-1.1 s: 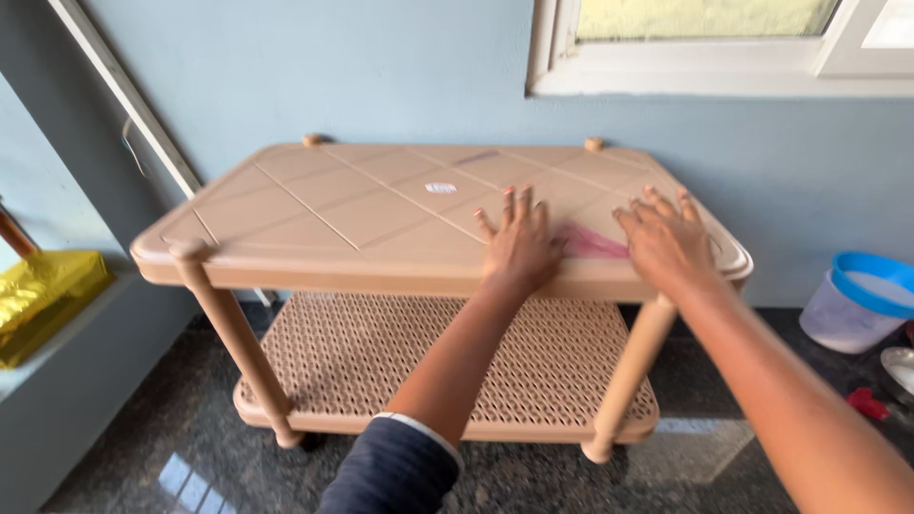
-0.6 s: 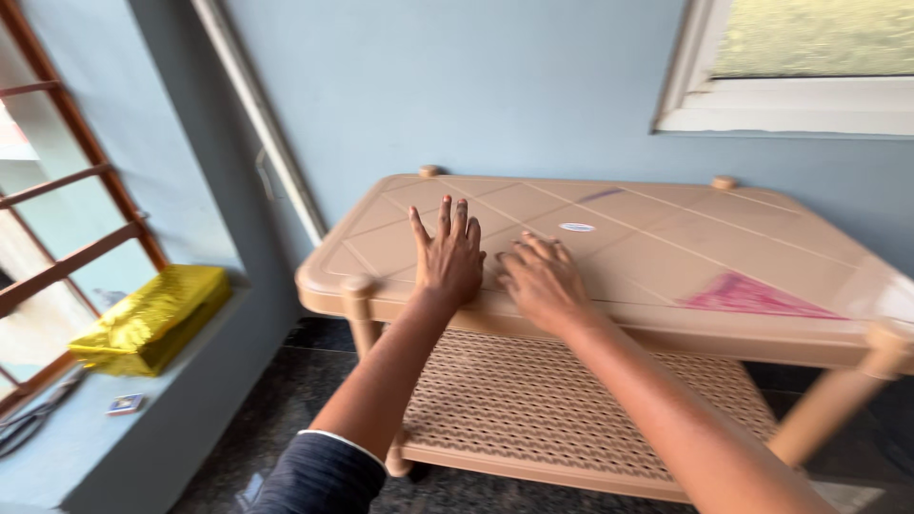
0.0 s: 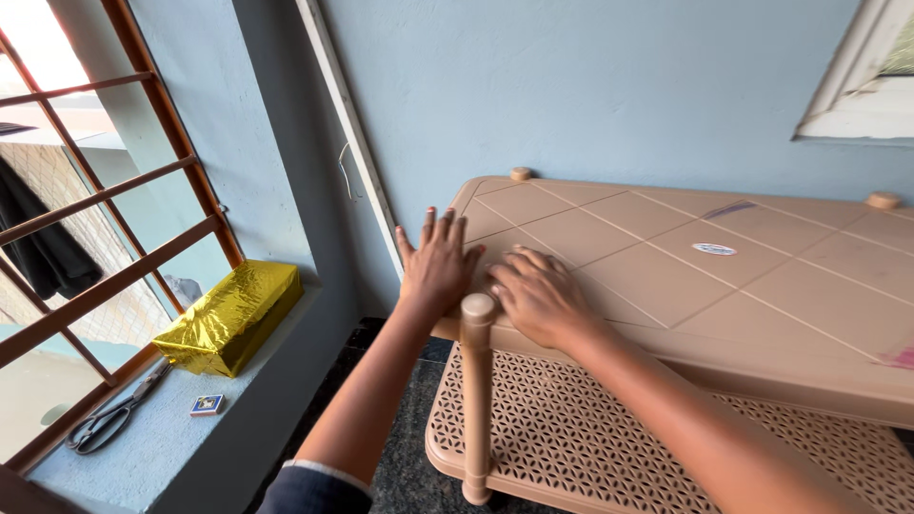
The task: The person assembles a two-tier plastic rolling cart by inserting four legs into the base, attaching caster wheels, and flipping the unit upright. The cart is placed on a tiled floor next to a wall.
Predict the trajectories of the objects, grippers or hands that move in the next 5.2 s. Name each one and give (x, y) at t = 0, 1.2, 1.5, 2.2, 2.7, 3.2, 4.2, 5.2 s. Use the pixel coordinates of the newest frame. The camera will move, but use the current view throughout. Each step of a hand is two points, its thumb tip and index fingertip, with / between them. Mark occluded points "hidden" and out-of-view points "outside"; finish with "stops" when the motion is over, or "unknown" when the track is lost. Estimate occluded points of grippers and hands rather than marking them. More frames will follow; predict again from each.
left hand: (478, 244)/(456, 215) (502, 284)/(485, 274) (513, 296)/(499, 275) (474, 354)/(497, 292) (488, 320)/(485, 277) (595, 333)/(583, 303) (629, 395)/(648, 341) (734, 410)/(759, 379)
right hand: (494, 285)/(495, 267) (532, 306)/(532, 280) (542, 313)/(538, 266) (568, 373)/(517, 299) (556, 328)/(556, 285) (635, 337)/(643, 300) (698, 427)/(659, 344) (795, 425)/(801, 349)

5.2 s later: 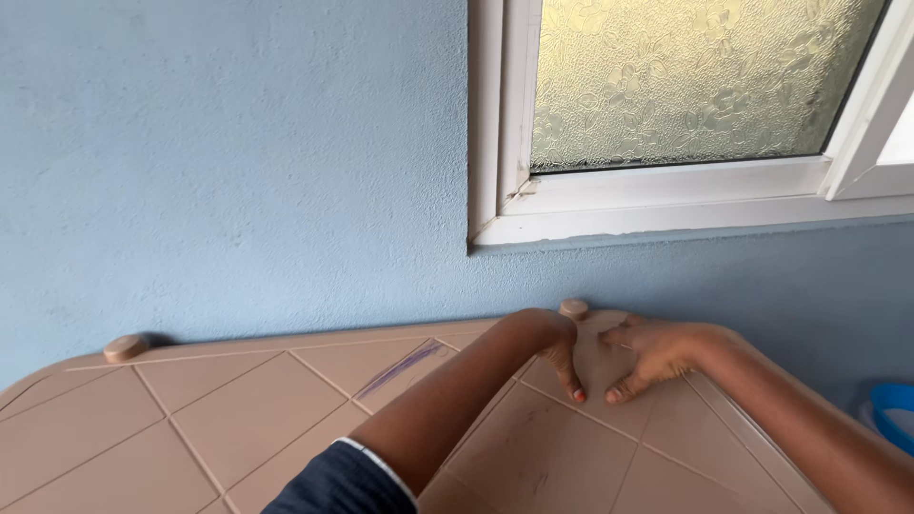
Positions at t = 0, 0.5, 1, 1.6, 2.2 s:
left hand: (574, 408)/(590, 373) (562, 394)/(553, 356) (568, 377)/(553, 355) (502, 403)/(487, 350) (501, 402)/(484, 357)
right hand: (612, 408)/(609, 341) (600, 401)/(586, 334) (592, 381)/(584, 356) (511, 414)/(501, 380) (513, 403)/(513, 361)

